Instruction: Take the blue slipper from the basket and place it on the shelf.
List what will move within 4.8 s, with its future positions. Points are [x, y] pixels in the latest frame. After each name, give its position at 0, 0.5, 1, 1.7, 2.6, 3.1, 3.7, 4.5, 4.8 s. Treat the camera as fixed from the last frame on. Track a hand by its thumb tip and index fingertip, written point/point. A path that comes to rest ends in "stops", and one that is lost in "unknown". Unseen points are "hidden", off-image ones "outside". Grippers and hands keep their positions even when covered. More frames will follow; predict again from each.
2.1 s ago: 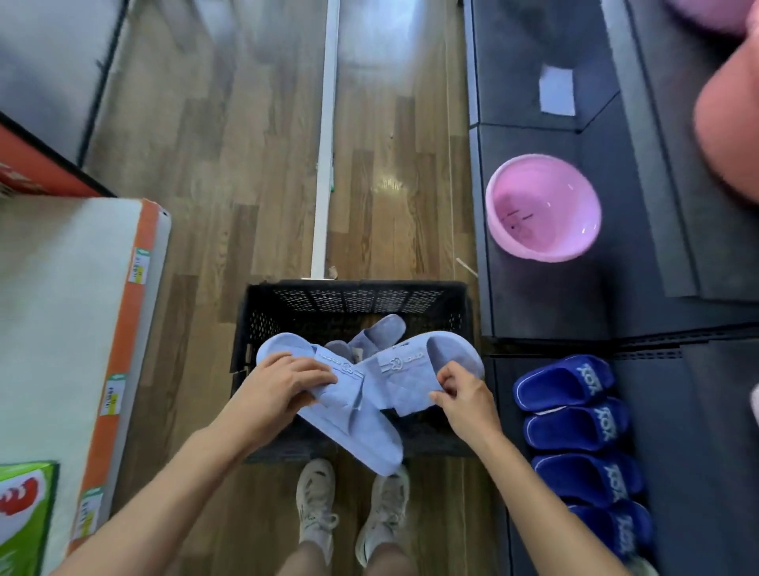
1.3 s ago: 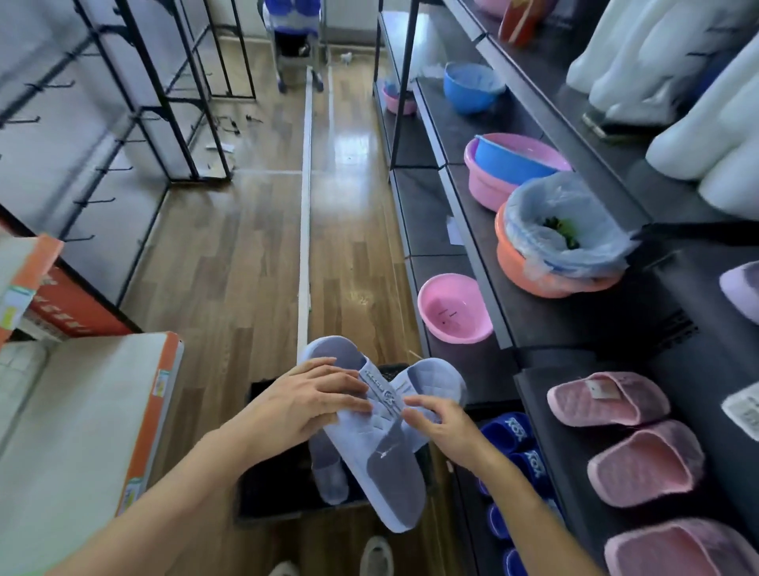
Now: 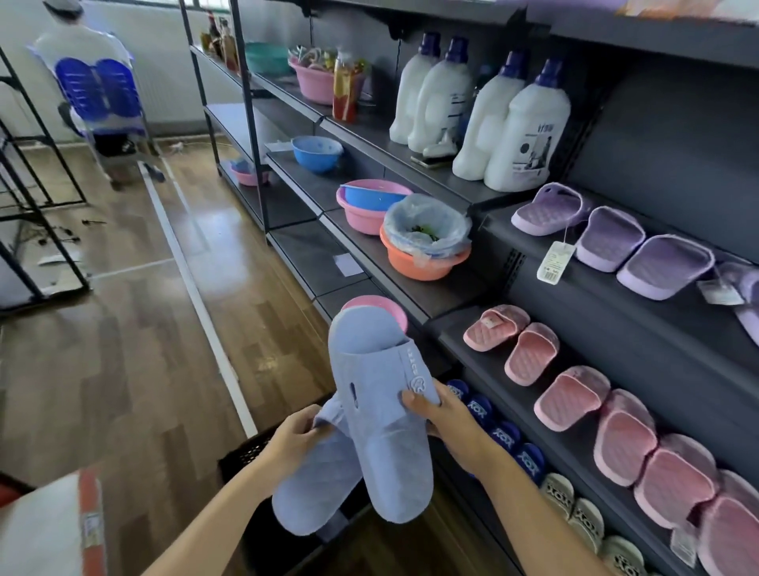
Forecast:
light blue slipper: [382, 410] [481, 422] outside outside hidden hidden hidden hidden hidden
light blue slipper: [323, 466] [389, 453] outside outside outside outside hidden outside outside
left hand: [338, 422]/[325, 434] [376, 441]/[375, 448] outside outside outside unknown
right hand: [399, 394]/[391, 374] [511, 434]/[499, 409] outside outside unknown

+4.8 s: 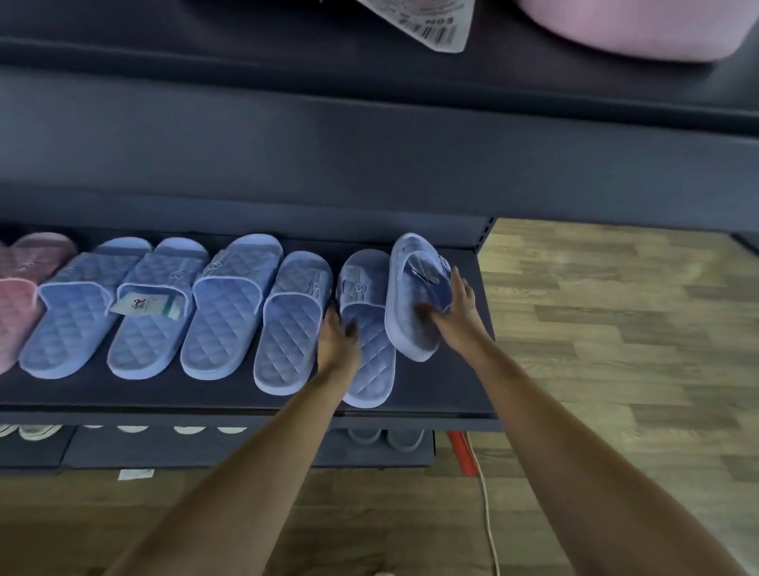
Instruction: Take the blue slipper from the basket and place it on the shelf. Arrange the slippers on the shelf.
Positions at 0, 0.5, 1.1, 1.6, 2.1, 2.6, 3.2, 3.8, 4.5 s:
left hand: [350, 316]/[342, 305] [308, 360]/[299, 319] outside unknown
right hand: [421, 302]/[456, 266] [420, 344]/[444, 296] [128, 417]/[159, 322] outside unknown

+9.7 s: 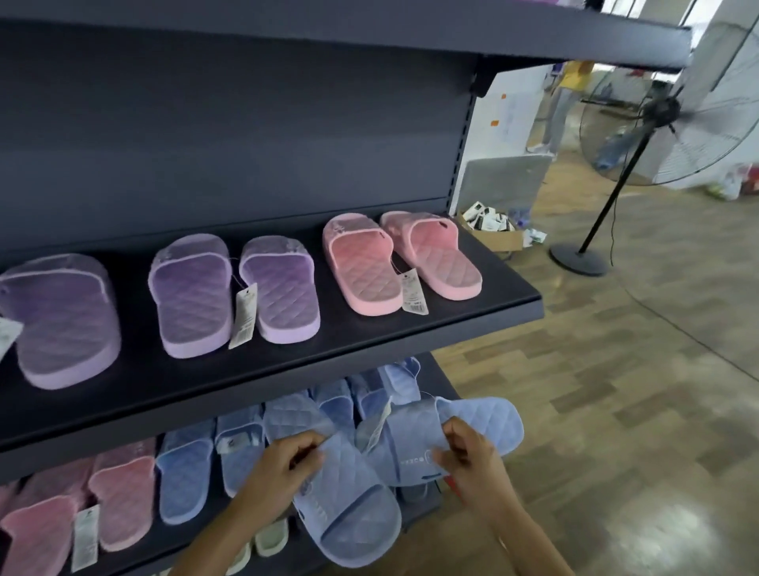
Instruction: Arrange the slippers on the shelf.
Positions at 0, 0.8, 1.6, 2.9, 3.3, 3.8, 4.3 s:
light blue slipper: [334, 481] [537, 491] [487, 291] [488, 281] [456, 249] [439, 251] [439, 251]
light blue slipper with tag: [436, 439] [590, 399] [524, 277] [545, 275] [509, 252] [487, 246] [504, 234]
pink quilted slipper: [363, 264] [363, 264] [363, 264] [358, 256] [323, 267] [320, 269] [341, 262]
pink quilted slipper: [434, 254] [434, 254] hidden [419, 229] [390, 263] [388, 254] [402, 244]
left hand: [326, 448]/[334, 458] [532, 450]/[560, 462] [483, 259]/[492, 263] [404, 232]/[406, 206] [351, 232]/[360, 206] [356, 244]/[351, 206] [341, 274]/[321, 243]
right hand: [432, 453]/[443, 452] [596, 396]/[602, 394] [535, 252]/[522, 250] [510, 265]/[505, 262] [465, 233]/[478, 233] [450, 225]/[451, 217] [451, 255]/[446, 226]

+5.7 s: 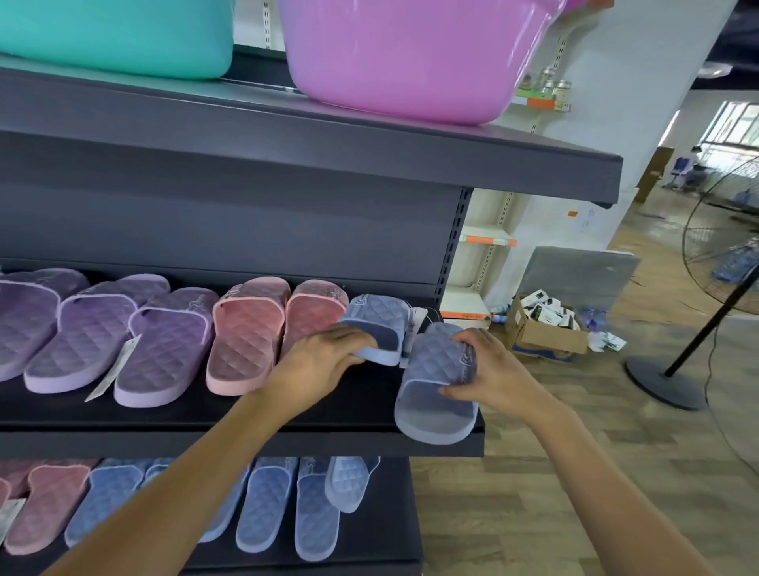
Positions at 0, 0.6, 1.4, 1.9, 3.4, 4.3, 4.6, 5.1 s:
light blue slipper: [376, 328] [364, 329] [359, 328] [439, 319] [446, 383] [452, 372] [447, 371] [441, 369]
light blue slipper with tag: [436, 384] [395, 399] [416, 394] [430, 387] [372, 384] [388, 368] [386, 372] [390, 361]
left hand: [362, 354]/[374, 348] [295, 339]/[324, 334] [373, 457]/[409, 390] [325, 373]/[360, 359] [351, 352]/[348, 327] [365, 326]/[374, 301] [355, 337]/[370, 310] [421, 376]/[397, 310]
right hand: [436, 389]/[449, 339] [367, 396]/[412, 346] [388, 319]/[412, 332] [451, 320]/[462, 335] [474, 346]/[480, 331] [474, 338]/[472, 315] [458, 340]/[461, 319] [411, 358]/[447, 312]

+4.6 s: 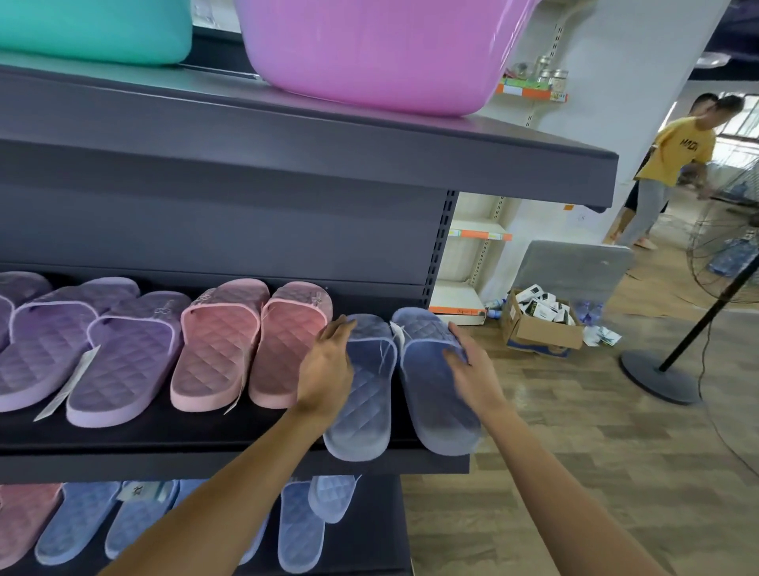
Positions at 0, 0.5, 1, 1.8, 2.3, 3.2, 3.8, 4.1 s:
light blue slipper: [433, 380] [426, 379] [420, 375] [426, 369] [404, 358] [405, 360] [396, 355] [396, 355]
light blue slipper with tag: [362, 387] [363, 379] [340, 368] [340, 368] [340, 368] [337, 354] [337, 361] [337, 361]
pink quilted slipper: [217, 346] [217, 346] [217, 346] [185, 346] [173, 347] [172, 355] stops
pink quilted slipper: [288, 344] [288, 344] [288, 344] [261, 354] stops
left hand: [335, 345]/[352, 316] [403, 388]/[379, 316] [280, 332]/[247, 317] [235, 322]/[228, 322] [233, 330]/[209, 333] [370, 408]/[371, 337] [273, 353]/[271, 322] [200, 319]/[196, 281]
right hand: [444, 347]/[448, 324] [394, 368]/[433, 317] [409, 350]/[420, 332] [395, 333]/[396, 349] [369, 334]/[379, 346] [437, 343]/[425, 310] [382, 327]/[384, 299] [280, 307]/[299, 286]

